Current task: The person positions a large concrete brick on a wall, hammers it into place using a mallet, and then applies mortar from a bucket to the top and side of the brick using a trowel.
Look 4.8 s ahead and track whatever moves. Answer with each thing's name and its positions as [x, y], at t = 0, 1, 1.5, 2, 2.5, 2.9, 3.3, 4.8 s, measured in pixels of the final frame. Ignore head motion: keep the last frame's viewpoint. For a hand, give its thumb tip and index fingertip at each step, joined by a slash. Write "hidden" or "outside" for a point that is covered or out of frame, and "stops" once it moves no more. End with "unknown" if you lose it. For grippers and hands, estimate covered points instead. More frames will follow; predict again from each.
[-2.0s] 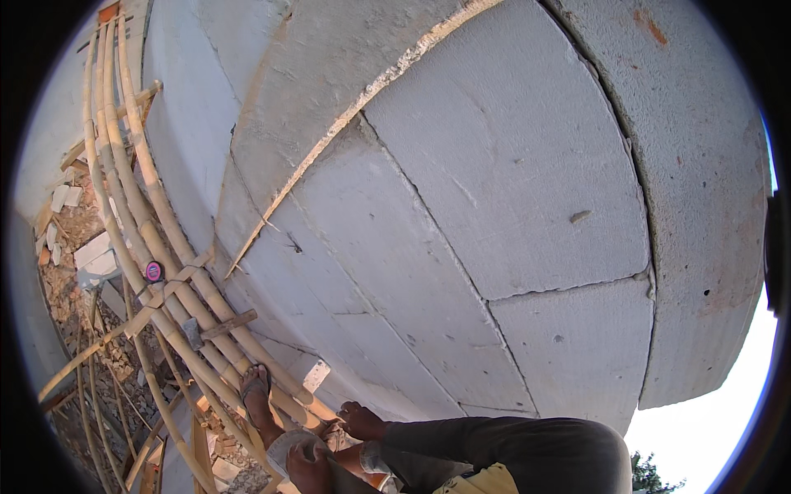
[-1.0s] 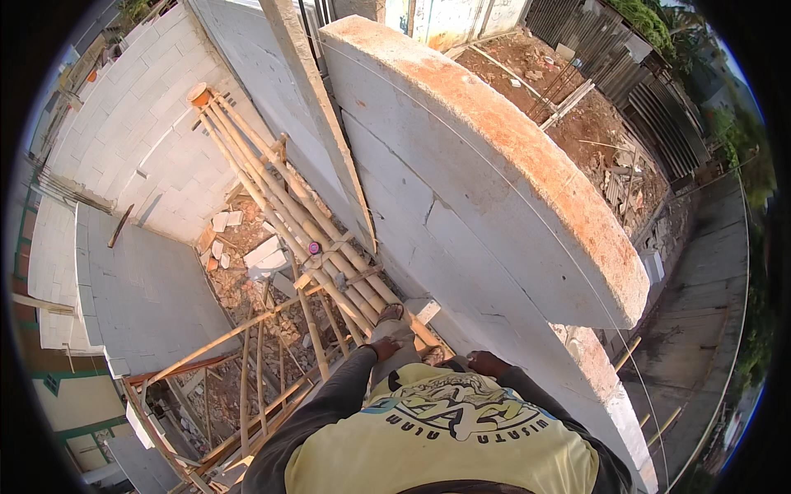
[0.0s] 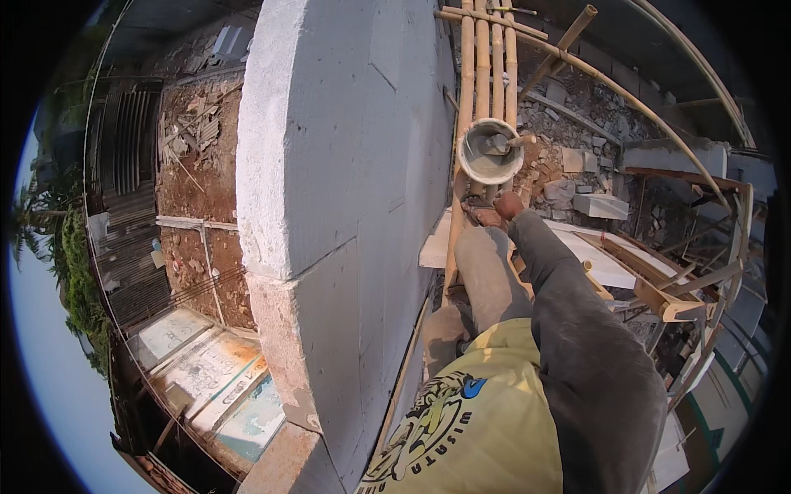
orange mortar bucket: [489, 151] [467, 191] [438, 280] [426, 407] [418, 441] [426, 439] [423, 440] [418, 468]
wooden-handled trowel: [504, 143] [459, 187] [440, 270] [419, 393] [406, 444] [411, 423] [399, 433] [414, 437]
left hand: [419, 380]/[417, 376] [440, 331]/[435, 328] [459, 319]/[463, 317] [457, 374]/[465, 363] [450, 419]/[445, 415] [459, 429]/[455, 425] [445, 430]/[440, 426] [448, 461]/[441, 462]
right hand: [493, 201]/[496, 198] [469, 189]/[466, 184] [431, 274]/[444, 271] [418, 402]/[434, 400] [453, 447]/[449, 447] [402, 420]/[399, 418] [397, 426]/[386, 424] [414, 432]/[406, 431]

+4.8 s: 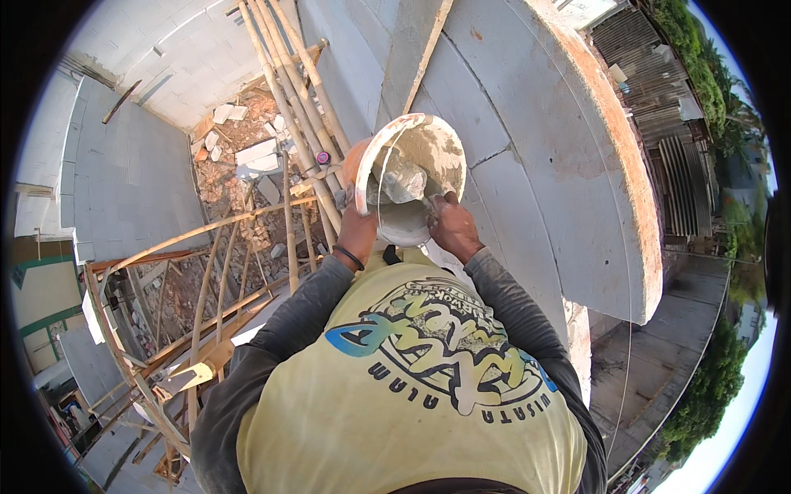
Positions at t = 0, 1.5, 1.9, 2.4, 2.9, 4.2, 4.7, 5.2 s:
orange mortar bucket: [405, 177] [404, 155] [404, 152] [403, 160] [407, 158] [416, 170] [411, 146] [398, 160]
wooden-handled trowel: [418, 193] [491, 105] [486, 118] [483, 103] [480, 101] [449, 200] [476, 121] [475, 84]
left hand: [379, 213]/[376, 191] [381, 193]/[380, 182] [382, 195]/[381, 184] [379, 197]/[377, 185] [384, 193]/[382, 177] [376, 205]/[377, 193] [380, 189]/[381, 181] [370, 200]/[369, 187]
right hand: [433, 219]/[437, 205] [495, 108]/[486, 119] [480, 135]/[475, 138] [486, 110]/[477, 116] [484, 113]/[471, 115] [457, 234]/[458, 215] [470, 151]/[474, 139] [477, 86]/[472, 93]

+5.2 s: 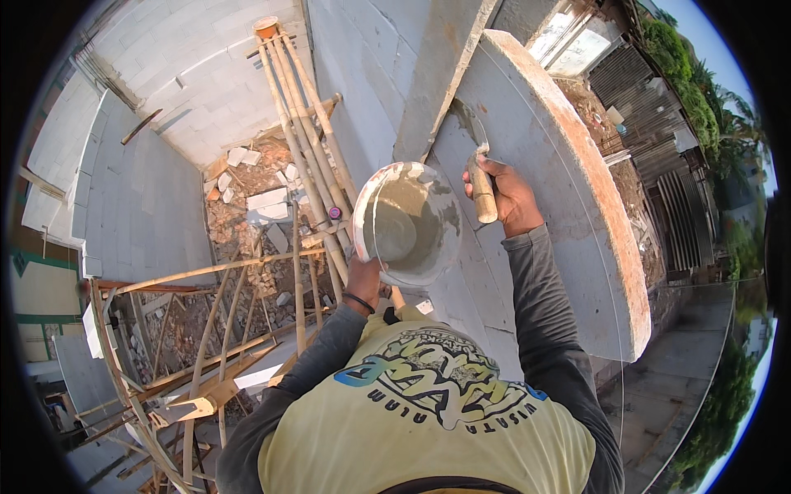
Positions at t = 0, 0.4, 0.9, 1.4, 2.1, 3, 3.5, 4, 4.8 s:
orange mortar bucket: [408, 224] [421, 220] [428, 217] [426, 215] [428, 224] [414, 236] [419, 240] [430, 251] [431, 217]
wooden-handled trowel: [478, 154] [477, 151] [478, 155] [481, 156] [491, 163] [468, 162] [501, 176] [467, 265] [497, 208]
left hand: [382, 261]/[381, 248] [393, 255]/[393, 243] [402, 254]/[400, 240] [402, 252]/[399, 241] [402, 259]/[401, 244] [392, 272]/[391, 253] [397, 274]/[395, 256] [395, 281]/[394, 259] [398, 251]/[396, 250]
right hand: [480, 156]/[475, 163] [475, 151]/[471, 158] [476, 157]/[469, 163] [479, 164]/[472, 169] [492, 170]/[484, 170] [465, 170]/[463, 167] [505, 187]/[494, 183] [480, 290]/[480, 271] [496, 236]/[492, 224]

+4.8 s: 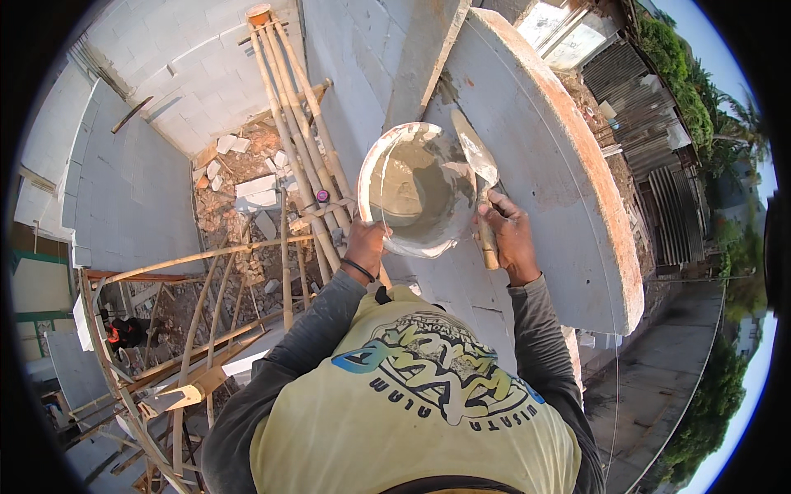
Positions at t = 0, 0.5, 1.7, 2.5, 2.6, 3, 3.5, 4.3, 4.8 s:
orange mortar bucket: [417, 189] [415, 182] [411, 194] [414, 200] [416, 203] [421, 205] [423, 206] [414, 210] [411, 209]
wooden-handled trowel: [483, 179] [496, 155] [472, 154] [485, 164] [491, 173] [485, 154] [473, 147] [478, 162] [500, 224]
left hand: [383, 223]/[382, 222] [389, 214]/[390, 206] [387, 229]/[385, 209] [390, 236]/[386, 216] [391, 238]/[387, 219] [396, 238]/[392, 218] [395, 237]/[391, 216] [389, 245]/[387, 220] [388, 239]/[386, 221]
right hand: [483, 206]/[479, 195] [503, 163]/[492, 164] [469, 167]/[471, 162] [487, 177]/[482, 172] [491, 183]/[487, 175] [493, 161]/[482, 156] [477, 153]/[470, 149] [478, 176]/[477, 170] [491, 237]/[481, 234]

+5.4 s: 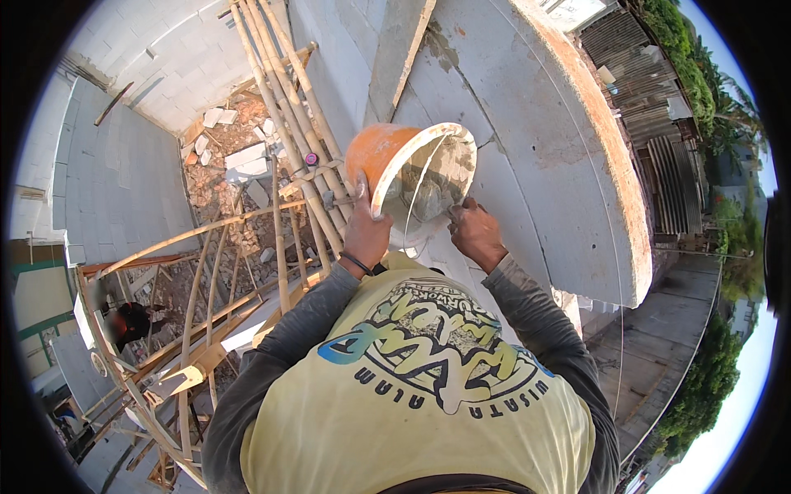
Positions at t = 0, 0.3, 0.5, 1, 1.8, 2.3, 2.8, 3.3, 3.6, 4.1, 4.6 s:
orange mortar bucket: [412, 180] [410, 173] [411, 163] [395, 142] [392, 154] [399, 160] [402, 173] [419, 183] [416, 174] [411, 164] [401, 165]
wooden-handled trowel: [442, 204] [437, 203] [450, 186] [490, 147] [483, 126] [501, 136] [520, 175] [446, 210] [451, 210] [522, 197] [509, 174]
left hand: [383, 215]/[367, 177] [375, 203]/[366, 177] [374, 196]/[372, 177] [367, 176]/[366, 169] [366, 187]/[367, 174] [372, 196]/[370, 175] [375, 209]/[373, 188] [391, 217]/[365, 174] [381, 210]/[369, 178] [381, 198]/[376, 185] [373, 204]/[371, 185]
right hand: [455, 227]/[455, 211] [449, 232]/[452, 216] [459, 223]/[464, 207] [491, 158]/[482, 157] [487, 131]/[479, 132] [505, 148]/[496, 142] [525, 190]/[511, 187] [462, 227]/[461, 212] [464, 241]/[465, 227] [526, 212]/[512, 205] [513, 186]/[504, 184]

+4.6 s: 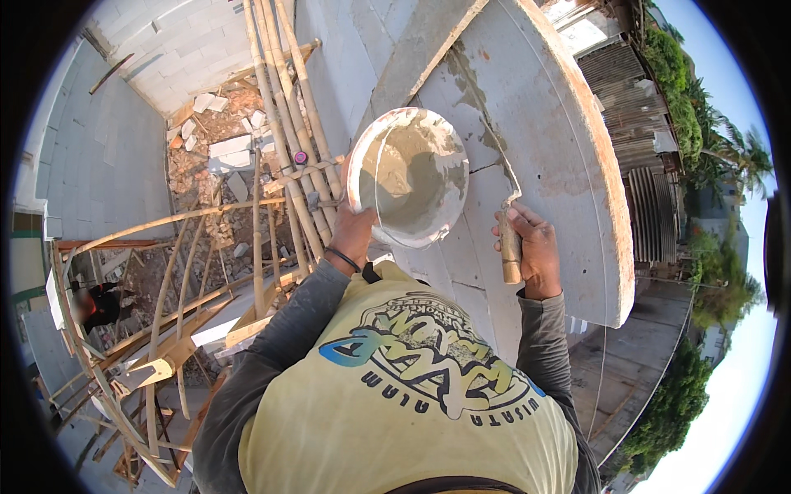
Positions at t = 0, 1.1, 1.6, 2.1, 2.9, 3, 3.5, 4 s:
orange mortar bucket: [407, 177] [398, 180] [398, 185] [393, 189] [390, 191] [387, 189] [378, 189] [378, 189]
wooden-handled trowel: [510, 198] [487, 165] [492, 190] [528, 199] [483, 140] [492, 132] [482, 135] [488, 109]
left hand: [375, 212]/[374, 193] [369, 215]/[364, 192] [368, 223]/[363, 200] [364, 225]/[356, 200] [362, 229]/[356, 201] [358, 229]/[351, 201] [348, 231]/[343, 207] [344, 230]/[337, 204]
right hand: [514, 209]/[504, 206] [485, 177]/[477, 178] [493, 201]/[485, 197] [530, 211]/[517, 202] [486, 144]/[476, 148] [495, 133]/[483, 137] [485, 138]/[474, 140] [495, 113]/[482, 113]

